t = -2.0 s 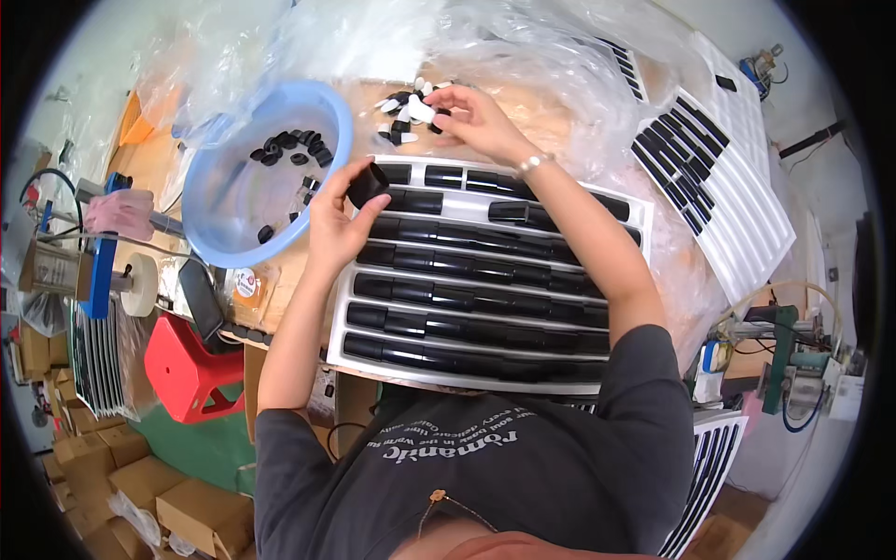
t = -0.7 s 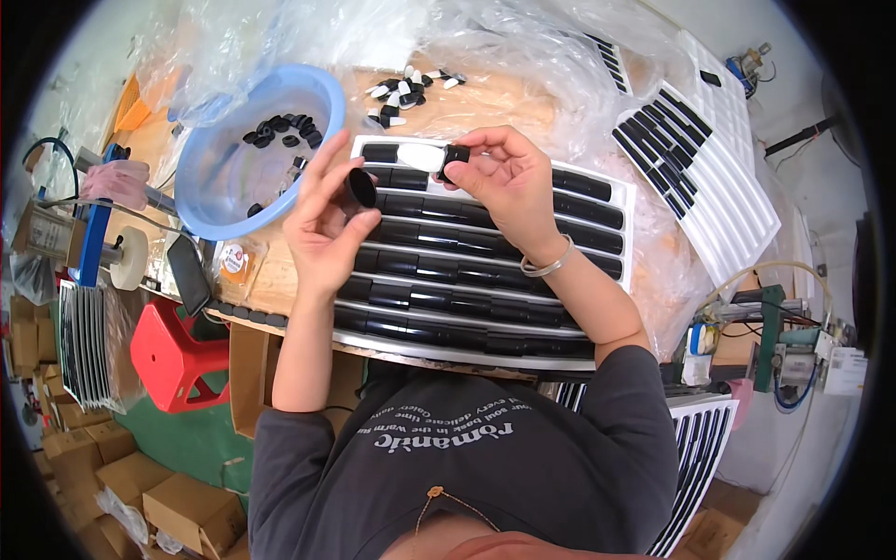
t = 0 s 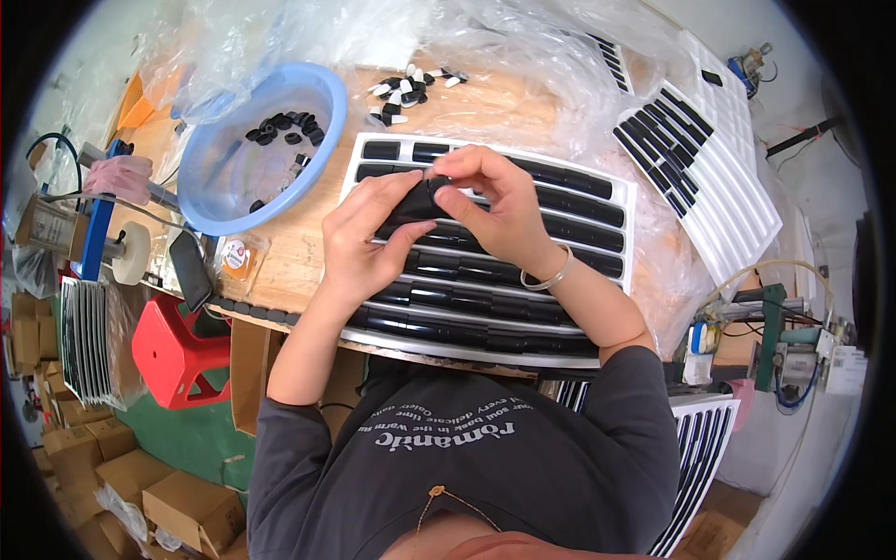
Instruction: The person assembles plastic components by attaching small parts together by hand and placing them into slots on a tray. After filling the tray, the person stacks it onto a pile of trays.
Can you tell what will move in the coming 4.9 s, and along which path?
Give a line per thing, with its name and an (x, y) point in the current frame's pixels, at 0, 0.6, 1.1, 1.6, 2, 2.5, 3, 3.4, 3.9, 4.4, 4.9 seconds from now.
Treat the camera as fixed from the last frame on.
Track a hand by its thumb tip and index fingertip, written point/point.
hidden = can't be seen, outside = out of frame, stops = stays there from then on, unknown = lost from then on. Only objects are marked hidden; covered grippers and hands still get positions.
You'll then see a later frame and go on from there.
glossy black plastic cap: (409, 206) (431, 183) (451, 177) (443, 173) (444, 172) (426, 165) stops
white brush head with black base: (440, 195) (445, 182) (466, 179) (455, 177) (460, 179) hidden hidden hidden hidden hidden hidden
white brush head with black base: (456, 78) (456, 78) (456, 78) (456, 78) (450, 80) (461, 85) (431, 123) (437, 157) (448, 181) (458, 189) (496, 148)
left hand: (425, 223)/(420, 177) (422, 202)/(429, 163) (450, 191)/(458, 165) (440, 192)/(446, 166) (445, 195)/(452, 168) (411, 158)/(419, 142) (406, 125)/(411, 119) (402, 153)/(404, 151) (429, 180)/(430, 182) (434, 181)/(440, 180) (405, 187)/(425, 179)
right hand: (436, 197)/(434, 179) (465, 131)/(434, 145) (497, 172)/(498, 157) (483, 190)/(485, 171) (452, 95)/(451, 87) (465, 87)/(462, 82) (432, 146)/(422, 131) (442, 175)/(436, 159) (456, 198)/(455, 179) (462, 201)/(460, 182) (503, 152)/(500, 138)

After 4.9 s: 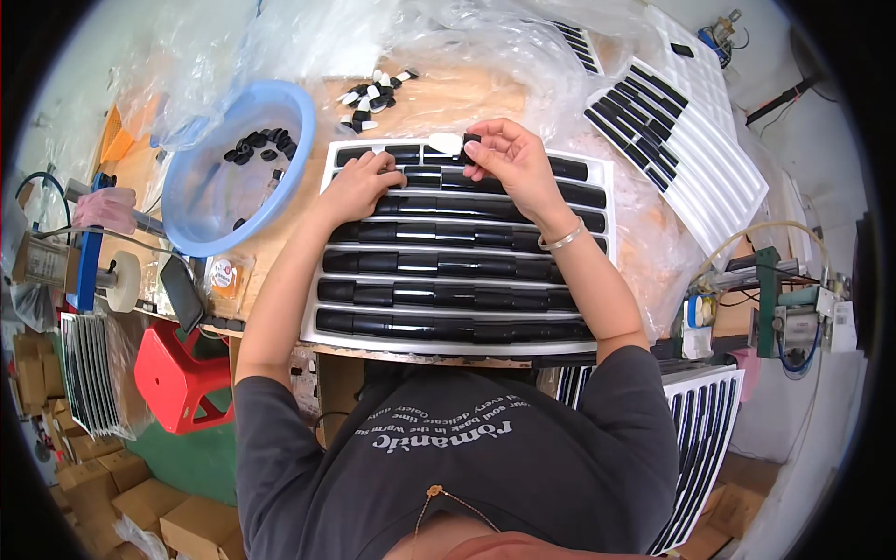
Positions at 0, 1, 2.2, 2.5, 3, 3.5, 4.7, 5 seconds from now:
glossy black plastic cap: (403, 154) (403, 154) (417, 145) (446, 143) (422, 140) (426, 135) (411, 136) (439, 146)
white brush head with black base: (456, 143) (432, 156) (634, 138) (603, 148) (499, 132) (456, 134) (424, 142) (451, 152)
white brush head with black base: hidden hidden (414, 69) (414, 69) (414, 69) (414, 69) (414, 69) (437, 69)
left hand: (381, 192)/(400, 182) (370, 176)/(378, 150) (398, 145)/(418, 137) (426, 154)/(448, 149) (415, 158)/(428, 139) (429, 160)/(434, 125) (404, 159)/(409, 132) (435, 165)/(444, 141)
right hand: (469, 146)/(466, 132) (445, 160)/(445, 140) (650, 148)/(647, 136) (612, 151)/(608, 139) (505, 138)/(504, 128) (460, 141)/(464, 131) (376, 110)/(375, 104) (431, 81)/(433, 70)

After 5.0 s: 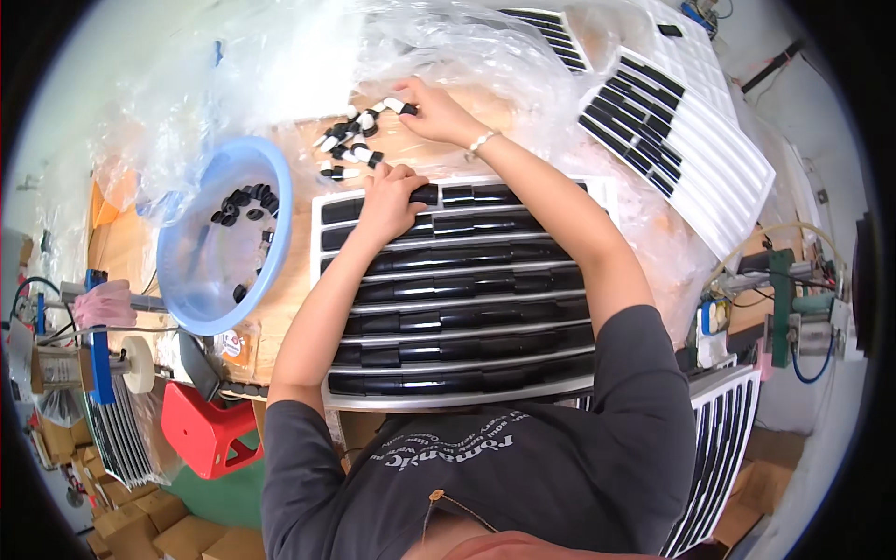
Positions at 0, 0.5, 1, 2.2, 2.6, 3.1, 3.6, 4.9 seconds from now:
glossy black plastic cap: (459, 195) (459, 195) (459, 195) hidden (451, 190) (440, 185) (468, 202) (430, 181)
white brush head with black base: (402, 106) (461, 196) (484, 222) (517, 192) (545, 185) (504, 186) (508, 208) (448, 186)
left hand: (419, 208)/(424, 181) (430, 193)/(435, 188) (458, 216)/(460, 215) (465, 187)/(466, 186) (441, 201)/(460, 185) (446, 202)/(451, 175) (480, 218)/(488, 185) (432, 192)/(441, 165)
right hand: (399, 118)/(399, 103) (461, 208)/(453, 192) (485, 230)/(479, 218) (517, 190)/(511, 174) (547, 181)/(540, 166) (505, 183)/(503, 170) (498, 192)/(495, 187) (560, 103)/(542, 100)

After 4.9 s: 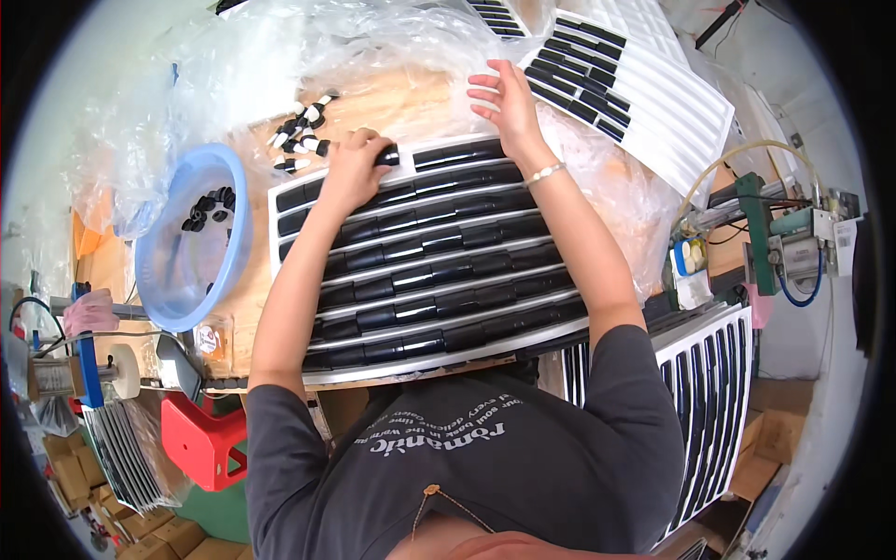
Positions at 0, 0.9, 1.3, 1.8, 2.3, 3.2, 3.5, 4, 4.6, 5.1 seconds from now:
glossy black plastic cap: (431, 158) hidden hidden (437, 151) (428, 157) (430, 155) (453, 179) (422, 145) hidden hidden
white brush head with black base: hidden (369, 64) (460, 126) (516, 114) (487, 137) (456, 148) (474, 178) (435, 143) hidden hidden
left hand: (385, 165)/(390, 139) (410, 132)/(408, 121) (427, 114)/(431, 118) (431, 150)/(443, 140) (423, 169)/(438, 155) (433, 170)/(440, 135) (452, 192)/(463, 158) (425, 157)/(432, 131) (466, 159)/(470, 135) (484, 163)/(490, 136)
right hand: (495, 62)/(480, 64) (371, 89)/(378, 71) (456, 146)/(456, 129) (525, 123)/(530, 108) (496, 146)/(498, 130) (454, 159)/(456, 141) (463, 129)/(434, 133) (523, 76)/(503, 75) (311, 113)/(298, 105) (355, 113)/(346, 105)

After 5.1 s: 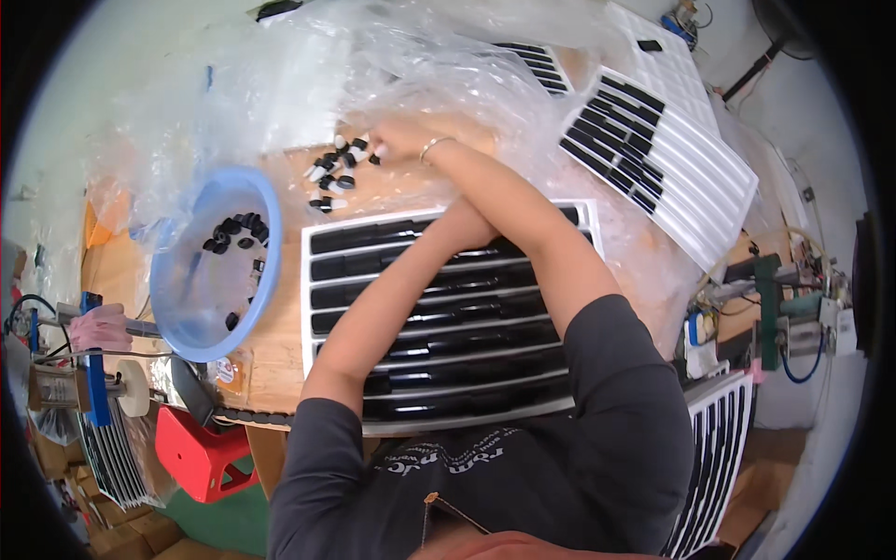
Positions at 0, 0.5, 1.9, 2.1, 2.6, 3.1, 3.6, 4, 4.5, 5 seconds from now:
glossy black plastic cap: hidden (475, 196) (490, 264) (494, 268) (525, 285) (486, 204) (509, 210) hidden hidden hidden
white brush head with black base: (378, 154) (490, 162) (515, 244) (515, 247) (531, 278) (496, 201) (515, 208) hidden hidden hidden
glossy black plastic cap: hidden (534, 217) hidden hidden hidden (527, 203) (533, 207) (526, 205) (516, 202) (503, 198)
left hand: (512, 223)/(520, 196) (486, 210)/(481, 182) (500, 271)/(496, 236) (499, 273)/(498, 241) (519, 305)/(540, 272) (481, 214)/(482, 193) (502, 215)/(499, 201) (517, 213)/(534, 197) (544, 224)/(551, 205) (519, 216)/(509, 180)
right hand: (382, 155)/(374, 145) (494, 176)/(498, 168) (521, 250)/(527, 225) (518, 260)/(520, 247) (536, 223)/(498, 223) (555, 191)/(565, 198) (558, 199)/(572, 203) (416, 142)/(418, 135) (369, 144)/(368, 143) (475, 107)/(465, 105)

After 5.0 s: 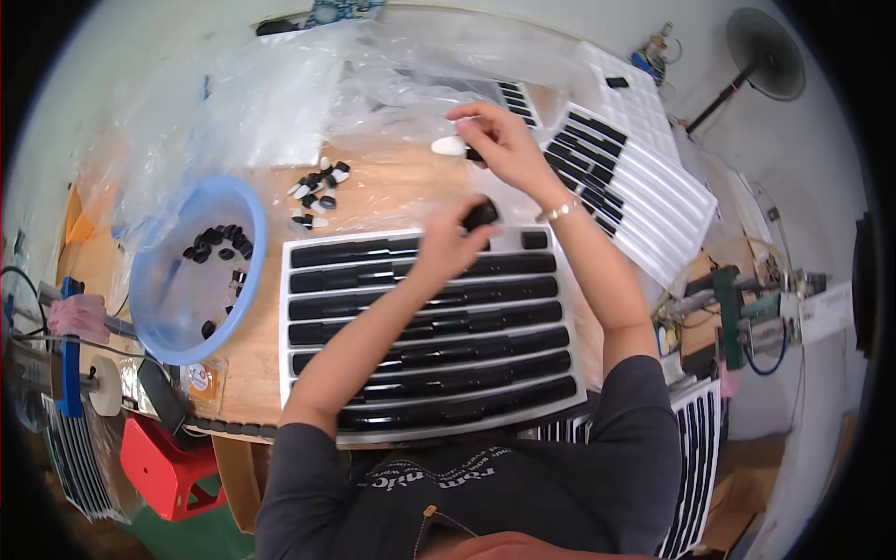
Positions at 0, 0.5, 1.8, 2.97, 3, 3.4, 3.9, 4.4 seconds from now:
glossy black plastic cap: (479, 216) (485, 262) (492, 222) (370, 245) (375, 250) (430, 297) (462, 284) (456, 290)
white brush head with black base: (459, 147) (513, 264) (504, 223) (415, 224) (416, 233) (462, 296) (484, 282) (476, 290)
glossy black plastic cap: (533, 239) hidden (530, 199) (508, 240) stops
left hand: (494, 231)/(485, 198) (499, 275)/(500, 236) (505, 231)/(500, 191) (370, 265)/(365, 223) (377, 273)/(374, 229) (431, 319)/(440, 275) (444, 306)/(463, 268) (441, 311)/(458, 276)
right hand: (460, 129)/(451, 127) (507, 231)/(488, 200) (533, 196)/(541, 203) (430, 197)/(418, 192) (435, 208)/(425, 203) (446, 269)/(412, 251) (475, 220)/(422, 224) (462, 232)/(424, 243)

